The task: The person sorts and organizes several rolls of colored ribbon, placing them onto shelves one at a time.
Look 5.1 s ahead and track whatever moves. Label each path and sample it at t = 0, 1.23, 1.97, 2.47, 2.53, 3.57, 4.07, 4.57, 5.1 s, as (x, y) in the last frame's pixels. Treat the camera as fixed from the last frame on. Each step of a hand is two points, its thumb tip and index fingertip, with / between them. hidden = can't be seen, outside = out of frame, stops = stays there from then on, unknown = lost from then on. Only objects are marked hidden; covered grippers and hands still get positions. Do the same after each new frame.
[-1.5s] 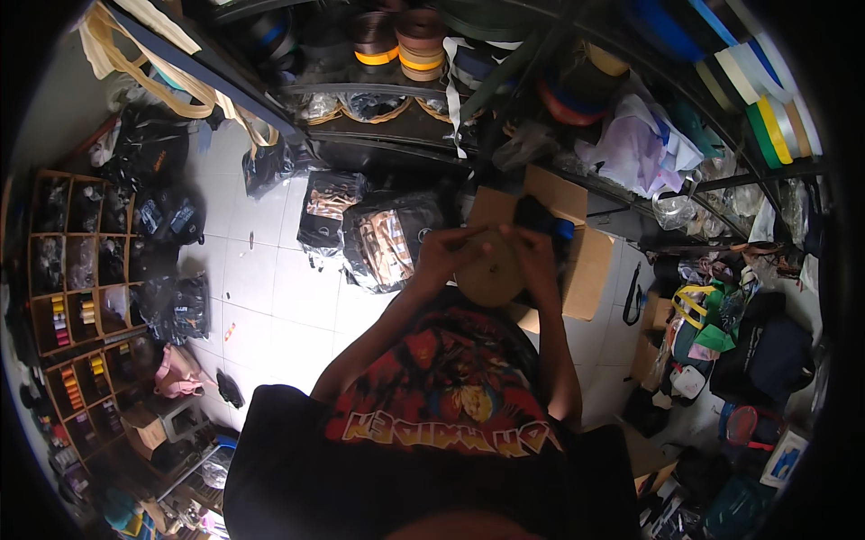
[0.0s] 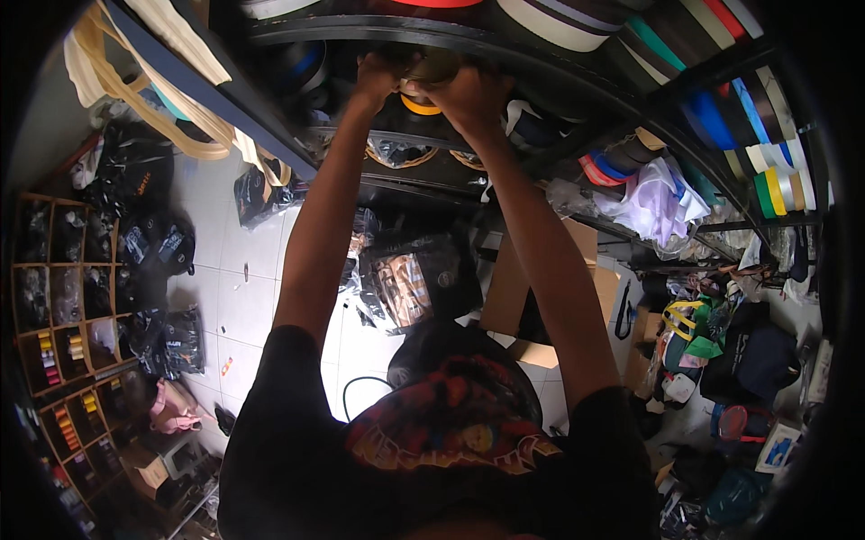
gold ribbon roll: (432, 70) (427, 71) (377, 55) stops
small blue ribbon roll: hidden hidden (543, 295) (528, 287) (526, 288) (504, 333) (496, 336) (506, 334) (522, 319)
small cream ribbon roll: hidden hidden hidden hidden hidden (527, 286) (518, 288) (541, 275) (569, 302)
left hand: (414, 56)/(413, 62) (419, 94)/(408, 65) (415, 108)/(360, 93) (495, 294)/(476, 280) (495, 304)/(477, 291) (508, 335)/(492, 320) (501, 341)/(485, 325) (512, 337)/(497, 319) (526, 320)/(512, 301)
right hand: (405, 87)/(447, 52) (391, 95)/(405, 83) (534, 310)/(537, 307) (522, 304)/(537, 283) (522, 305)/(537, 283) (533, 288)/(542, 277) (520, 292)/(528, 274) (547, 279)/(541, 273) (575, 302)/(562, 293)

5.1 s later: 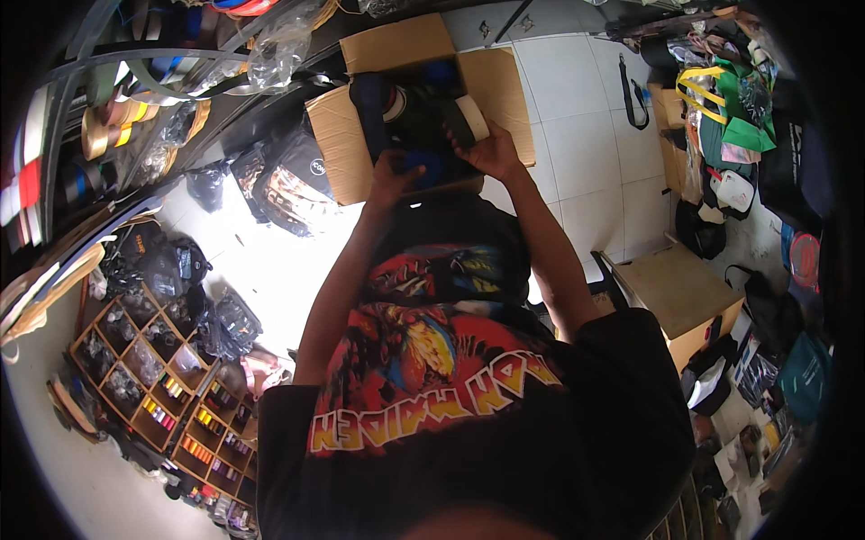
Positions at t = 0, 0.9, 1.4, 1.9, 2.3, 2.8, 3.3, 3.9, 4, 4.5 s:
small cream ribbon roll: (470, 119) (403, 96) stops
dark brown ribbon roll: hidden hidden hidden hidden (432, 175) (425, 170) (442, 174) (252, 161) (202, 170) (105, 179)
dark green ribbon roll: (423, 126) (404, 144) (391, 143) stops
left hand: (422, 169)/(402, 153) (406, 152)/(388, 137) (402, 184)/(380, 153) (401, 191)/(404, 175) (396, 188)/(404, 169) (392, 192)/(394, 166) (408, 179)/(406, 158) (252, 179)/(252, 153) (206, 189)/(212, 165) (104, 187)/(118, 170)
right hand: (480, 115)/(456, 113) (441, 175)/(461, 150) (436, 176)/(446, 165) (427, 176)/(441, 174) (419, 176)/(434, 167) (416, 185)/(458, 145) (434, 203)/(480, 143) (275, 196)/(275, 114) (234, 200)/(215, 128) (131, 193)/(105, 144)

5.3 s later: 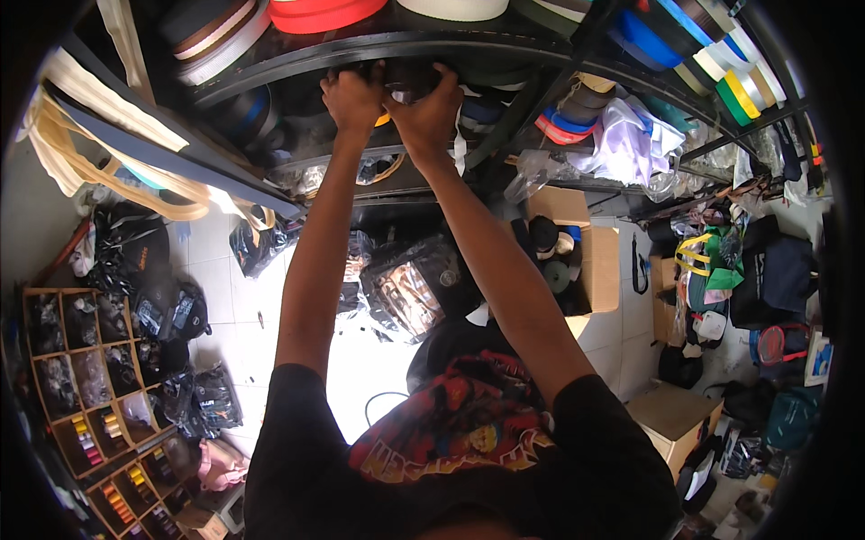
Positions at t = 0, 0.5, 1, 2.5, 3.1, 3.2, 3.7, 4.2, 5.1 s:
dark green ribbon roll: (556, 275) (556, 275) (556, 275) (554, 273) (553, 278) (543, 272) (489, 238) (416, 75) (409, 66)
left hand: (380, 63)/(359, 62) (382, 63)/(374, 78) (389, 84)/(377, 65) (534, 321)/(529, 315) (548, 277)/(538, 270) (538, 273)/(528, 266) (479, 244)/(473, 235) (418, 91)/(394, 67) (395, 61)/(377, 70)
right hand: (380, 96)/(440, 67) (388, 91)/(448, 62) (407, 97)/(447, 71) (551, 279)/(548, 270) (557, 285)/(550, 265) (550, 278)/(542, 261) (495, 240)/(493, 227) (411, 108)/(441, 72) (409, 79)/(444, 55)

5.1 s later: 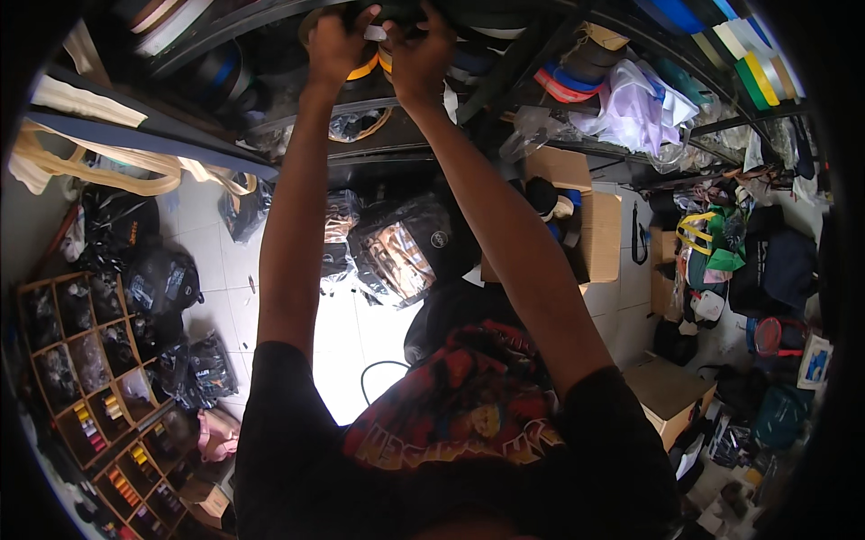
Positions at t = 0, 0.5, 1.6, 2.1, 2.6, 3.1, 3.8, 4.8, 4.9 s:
red, white and navy striped ribbon roll: hidden hidden hidden hidden hidden (547, 232) (522, 228) (550, 235) (553, 236)
left hand: (370, 9)/(351, 21) (347, 54)/(332, 46) (518, 264)/(525, 253) (513, 272)/(522, 255) (498, 273)/(507, 255) (504, 264)/(518, 246) (504, 272)/(519, 251) (495, 270)/(510, 245) (494, 270)/(509, 245)
right hand: (386, 27)/(425, 1) (420, 130)/(422, 122) (553, 270)/(552, 269) (549, 239)/(557, 219) (541, 239)/(552, 221) (534, 270)/(538, 248) (512, 237)/(525, 219) (542, 243)/(551, 238) (545, 244)/(553, 240)

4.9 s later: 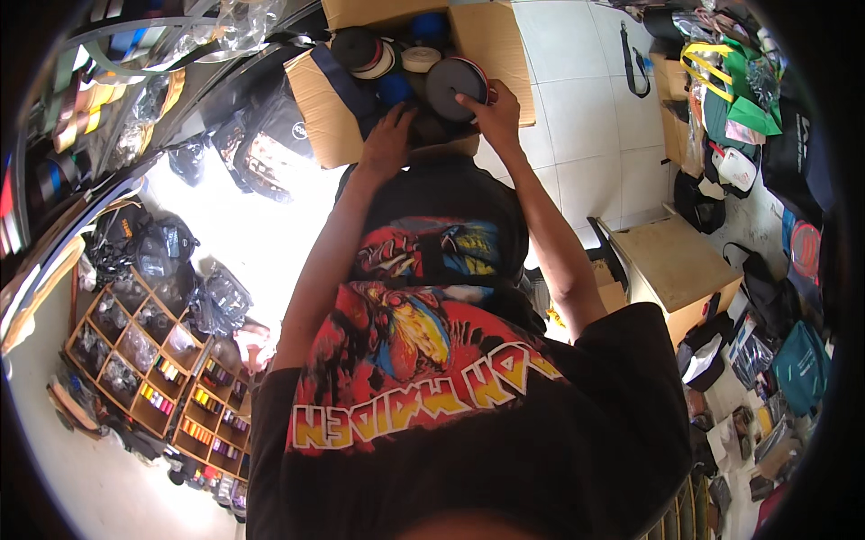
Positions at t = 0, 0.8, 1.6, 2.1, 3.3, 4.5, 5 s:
red, white and navy striped ribbon roll: (457, 89) (404, 108) (345, 484) (343, 538) (288, 478) (268, 437) (265, 385)
left hand: (401, 143)/(413, 108) (390, 116)/(381, 79) (317, 361)/(257, 322) (286, 424)/(232, 380) (202, 376)/(165, 319) (297, 331)/(233, 307) (288, 293)/(250, 283)
right hand: (457, 98)/(476, 88) (449, 83)/(449, 49) (503, 368)/(522, 332) (490, 375)/(504, 354) (407, 341)/(419, 286) (330, 310)/(342, 292) (388, 280)/(394, 249)

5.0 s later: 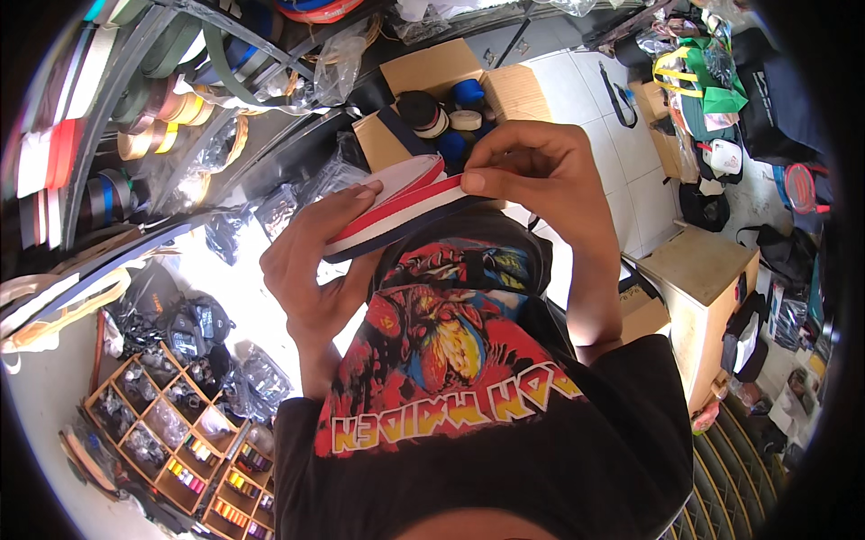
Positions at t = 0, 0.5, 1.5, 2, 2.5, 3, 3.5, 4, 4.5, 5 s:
red, white and navy striped ribbon roll: (396, 205) (393, 227) (392, 239) (415, 238) (413, 254) (408, 257) (418, 281) (401, 244) (358, 220) (339, 248)
left hand: (384, 229)/(363, 197) (378, 257)/(342, 226) (382, 272)/(370, 266) (402, 262)/(406, 257) (387, 272)/(353, 247) (404, 313)/(325, 234) (398, 327)/(346, 250) (394, 301)/(346, 248) (342, 235)/(281, 183) (312, 276)/(268, 236)
right hand: (470, 182)/(469, 168) (453, 186)/(453, 164) (473, 198)/(485, 174) (476, 216)/(470, 148) (419, 291)/(418, 213) (433, 294)/(429, 206) (468, 336)/(465, 223) (428, 225)/(450, 149) (407, 233)/(424, 172) (403, 241)/(398, 181)

